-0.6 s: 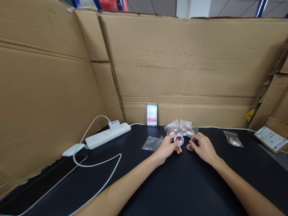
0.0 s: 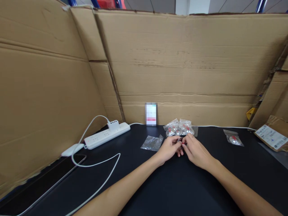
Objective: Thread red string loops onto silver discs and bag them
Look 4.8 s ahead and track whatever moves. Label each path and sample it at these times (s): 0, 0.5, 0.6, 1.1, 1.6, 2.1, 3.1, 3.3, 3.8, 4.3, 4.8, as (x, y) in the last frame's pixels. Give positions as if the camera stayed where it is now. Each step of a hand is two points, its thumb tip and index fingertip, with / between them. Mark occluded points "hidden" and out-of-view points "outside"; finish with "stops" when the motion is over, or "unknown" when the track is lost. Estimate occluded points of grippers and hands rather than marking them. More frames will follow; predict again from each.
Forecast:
silver disc: (180, 142) (178, 146) (180, 148) (178, 146) stops
red string loop: (184, 137) (189, 135) (190, 138) (185, 151) (183, 160) (183, 160) (183, 160) (183, 160) (183, 160) (178, 165) (180, 145)
red string loop: (189, 154) (188, 162) stops
left hand: (186, 142)/(185, 145) (179, 144)/(181, 144) (179, 146)/(180, 145) (176, 144)/(176, 142) (178, 144)/(179, 148) (188, 153)/(190, 150) (178, 144)/(179, 145) (178, 145)/(178, 147) (178, 143)/(179, 143) (177, 145)/(179, 144) (177, 141)/(179, 143)
right hand: (185, 144)/(183, 146) (193, 132)/(195, 142) (192, 132)/(196, 143) (184, 153)/(185, 153) (192, 146)/(191, 148) (189, 144)/(190, 148) (184, 150)/(187, 151) (184, 153)/(189, 155) (184, 157)/(186, 158) (181, 163)/(181, 167) (182, 144)/(183, 146)

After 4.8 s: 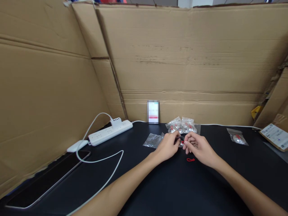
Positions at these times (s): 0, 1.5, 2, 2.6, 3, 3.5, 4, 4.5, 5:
silver disc: (181, 143) (187, 139) (188, 138) (183, 138) (184, 138) (187, 138) (178, 138) (180, 144) hidden
red string loop: (183, 142) (191, 138) (191, 138) (187, 141) (188, 140) (186, 139) (183, 142) (180, 144) hidden
red string loop: (190, 160) (190, 160) (190, 160) (190, 160) (190, 160) (190, 160) (190, 160) (192, 151) (194, 142)
left hand: (180, 139)/(181, 141) (191, 140)/(191, 142) (190, 138)/(191, 140) (185, 140)/(183, 137) (183, 142)/(183, 137) (181, 133)/(180, 134) (178, 136)/(179, 139) (181, 142)/(182, 141) (190, 149)/(188, 146)
right hand: (185, 141)/(186, 144) (191, 139)/(189, 141) (191, 138)/(189, 141) (185, 143)/(181, 139) (184, 145)/(184, 134) (187, 143)/(185, 133) (188, 147)/(186, 146) (190, 149)/(190, 152) (192, 146)/(191, 148)

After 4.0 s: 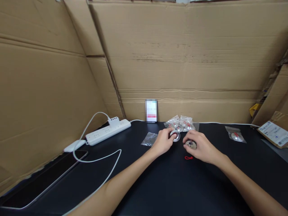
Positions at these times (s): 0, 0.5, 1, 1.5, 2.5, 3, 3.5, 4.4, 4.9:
silver disc: (176, 136) (179, 142) hidden hidden hidden hidden hidden (178, 141) (179, 141)
silver disc: (192, 145) (191, 148) (190, 151) (184, 139) (185, 135) (183, 136) (181, 137) (188, 135) (185, 136)
red string loop: (189, 158) (190, 149) (192, 140) (194, 132) (191, 137) (190, 137) (185, 139) (188, 135) (186, 134)
left hand: (177, 135)/(177, 138) (179, 140)/(180, 139) (189, 147)/(187, 144) (182, 136)/(182, 137) (187, 137)/(189, 136) (186, 137)/(185, 137) (183, 138)/(183, 139) (178, 137)/(179, 135) (181, 140)/(179, 139)
right hand: (186, 146)/(184, 145) (188, 147)/(188, 151) (190, 144)/(189, 146) (190, 133)/(189, 134) (189, 136)/(185, 136) (188, 137)/(185, 139) (185, 139)/(184, 139) (189, 136)/(187, 133) (188, 131)/(184, 135)

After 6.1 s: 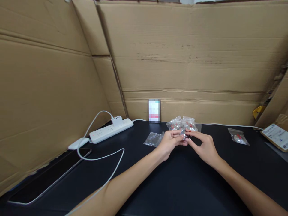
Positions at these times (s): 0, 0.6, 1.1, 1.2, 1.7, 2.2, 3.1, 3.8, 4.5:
silver disc: (183, 134) (186, 137) (188, 137) (188, 137) (187, 137) (187, 138) (187, 137) (182, 139) (189, 133)
red string loop: (188, 136) (190, 136) (193, 136) (193, 136) (192, 136) (190, 138) (189, 138) (184, 141) (190, 134)
clear plastic zip bag: (154, 139) (154, 139) (154, 139) (154, 139) (154, 139) (154, 139) (154, 139) (171, 135) (179, 130)
left hand: (189, 135)/(190, 133) (191, 137)/(191, 137) (190, 137)/(191, 137) (190, 137)/(191, 137) (188, 136)/(190, 136) (188, 136)/(191, 134) (182, 133)/(185, 130) (167, 134)/(168, 132) (179, 127)/(179, 124)
right hand: (188, 139)/(185, 133) (191, 138)/(190, 139) (194, 137)/(195, 139) (196, 136)/(197, 138) (190, 137)/(191, 133) (189, 138)/(188, 138) (189, 139)/(192, 142) (184, 141)/(186, 142) (190, 134)/(193, 139)

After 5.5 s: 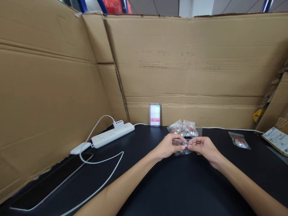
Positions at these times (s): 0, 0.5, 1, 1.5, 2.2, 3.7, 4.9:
silver disc: (185, 147) (187, 151) (186, 152) (186, 153) (185, 146) (188, 146) (188, 158)
silver disc: (186, 147) (187, 151) (186, 152) (186, 153) (185, 147) (188, 147) (188, 158)
red string loop: (188, 148) hidden hidden hidden (182, 145) (187, 147) (185, 158)
clear plastic zip bag: (183, 147) (186, 152) (186, 152) (186, 153) (184, 147) (188, 145) (186, 156)
left hand: (189, 149)/(188, 143) (191, 149)/(189, 145) (191, 153)/(190, 146) (192, 150)/(191, 146) (186, 136)/(185, 137) (185, 136)/(186, 132) (183, 147)/(181, 151)
right hand: (187, 147)/(189, 145) (188, 148)/(190, 148) (189, 149)/(190, 149) (189, 147)/(189, 151) (188, 141)/(189, 141) (193, 137)/(196, 133) (191, 149)/(191, 149)

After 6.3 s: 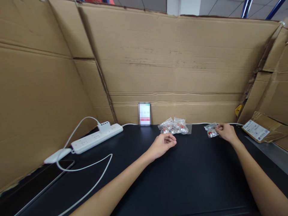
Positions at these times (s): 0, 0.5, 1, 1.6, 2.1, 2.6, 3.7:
clear plastic zip bag: (212, 131) (212, 130) (207, 125) stops
bagged silver discs with red string: (183, 128) (183, 128) (183, 128) (183, 128) (183, 128) (181, 128) (175, 134)
left hand: (177, 143)/(176, 142) (178, 143)/(177, 143) (178, 144)/(177, 145) (178, 144)/(177, 145) (176, 142)/(176, 144) (179, 138)/(177, 140) (173, 133)/(172, 133)
right hand: (217, 129)/(216, 130) (211, 130)/(220, 128) (206, 126)/(214, 123) (210, 123)/(220, 121) (190, 130)/(189, 122) (184, 135)/(179, 131) (180, 132)/(180, 134)

